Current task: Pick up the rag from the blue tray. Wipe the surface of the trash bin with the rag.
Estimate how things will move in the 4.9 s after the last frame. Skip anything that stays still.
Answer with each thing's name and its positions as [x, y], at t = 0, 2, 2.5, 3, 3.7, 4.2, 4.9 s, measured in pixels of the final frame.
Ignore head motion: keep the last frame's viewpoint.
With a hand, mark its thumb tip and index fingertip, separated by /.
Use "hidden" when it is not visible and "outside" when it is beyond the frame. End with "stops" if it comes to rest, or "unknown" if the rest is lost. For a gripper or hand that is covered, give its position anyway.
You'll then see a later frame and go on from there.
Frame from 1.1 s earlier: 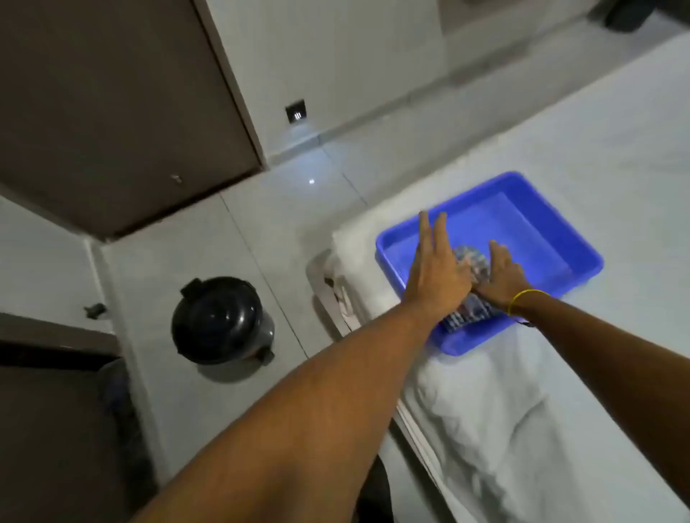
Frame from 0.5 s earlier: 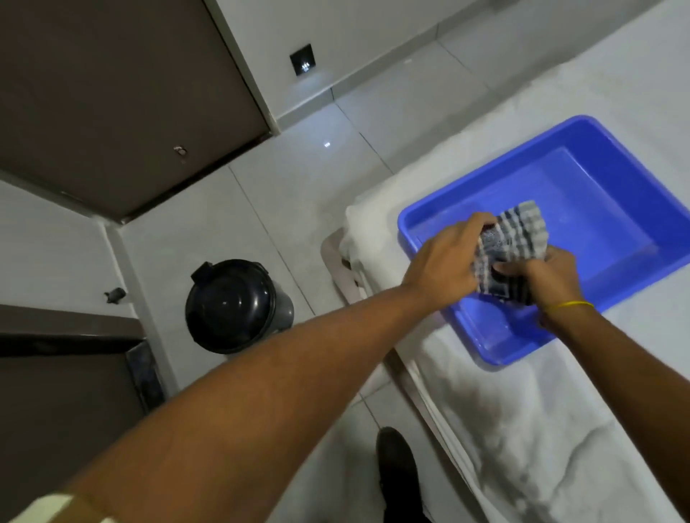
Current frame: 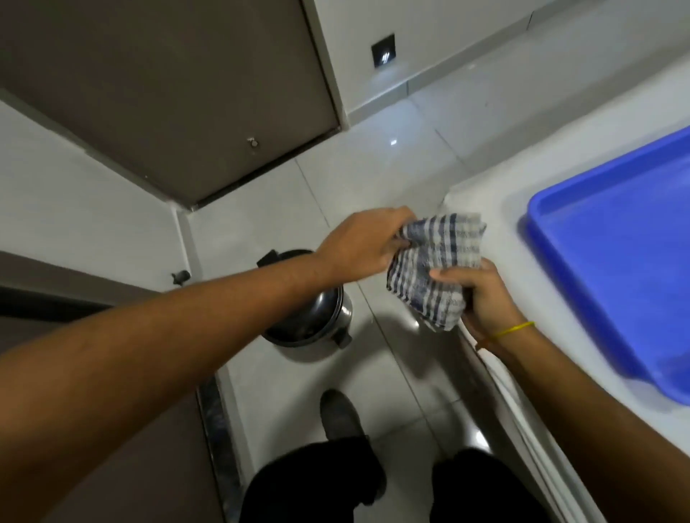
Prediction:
checkered rag: [434, 267] [318, 263] [345, 289] [312, 269] [315, 287] [343, 275] [343, 288]
gray pedal trash bin with black lid: [307, 305] hidden [304, 301] [305, 296] [305, 292] [306, 290] [304, 279]
right hand: [433, 280]/[422, 255] [315, 263]/[317, 271] [339, 303]/[338, 288] [304, 276]/[301, 276] [301, 310]/[300, 285] [332, 271]/[337, 266] [336, 297]/[338, 288]

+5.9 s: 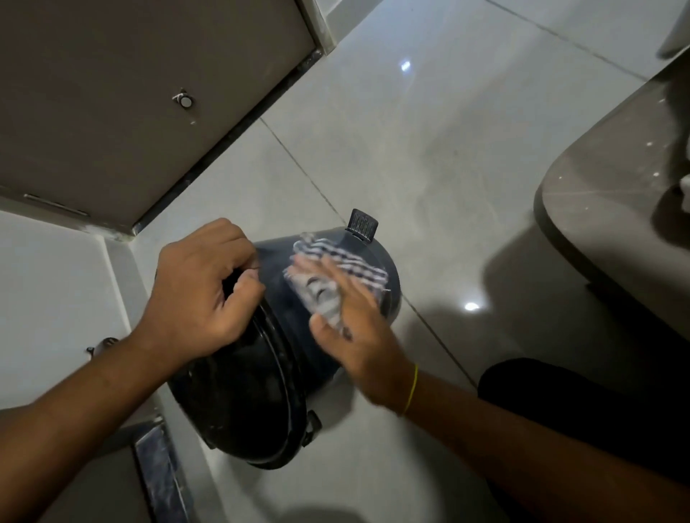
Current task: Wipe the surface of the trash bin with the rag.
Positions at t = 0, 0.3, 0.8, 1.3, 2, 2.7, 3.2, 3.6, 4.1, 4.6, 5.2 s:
checkered rag: [334, 276] [362, 321] [296, 307] [333, 284] [342, 250] [342, 252] [308, 251] [344, 282] [341, 231] [363, 255] [334, 307]
gray pedal trash bin with black lid: [278, 341] [277, 333] [273, 344] [245, 324] [239, 318] [241, 302] [241, 295] [263, 296] [274, 316] [266, 311] [267, 301]
left hand: [252, 266]/[246, 281] [233, 274]/[235, 290] [221, 279]/[227, 296] [242, 361]/[223, 363] [216, 271]/[216, 279] [239, 247]/[234, 241] [283, 298]/[284, 255] [253, 307]/[243, 281] [239, 285]/[226, 272] [224, 266]/[215, 256] [203, 237]/[199, 240]
right hand: [305, 311]/[299, 258] [344, 369]/[335, 307] [268, 364]/[250, 302] [307, 310]/[299, 258] [317, 255]/[326, 231] [322, 263]/[337, 238] [278, 294]/[277, 232] [320, 322]/[325, 271] [316, 249]/[323, 221] [346, 278]/[349, 241] [314, 361]/[298, 312]

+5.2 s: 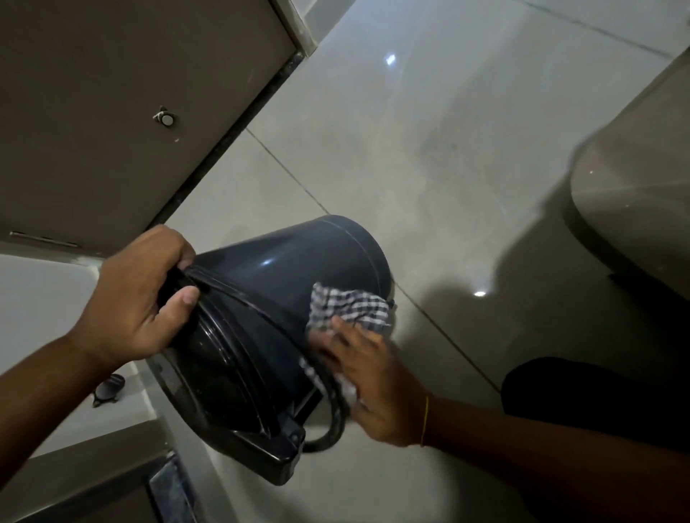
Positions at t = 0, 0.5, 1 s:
checkered rag: [343, 329] [327, 306] [473, 320]
gray pedal trash bin with black lid: [270, 334] [257, 326] [304, 317]
left hand: [192, 273]/[188, 275] [215, 222]/[206, 239] [410, 250]/[376, 233]
right hand: [327, 390]/[304, 340] [314, 369]/[296, 310] [487, 275]/[449, 286]

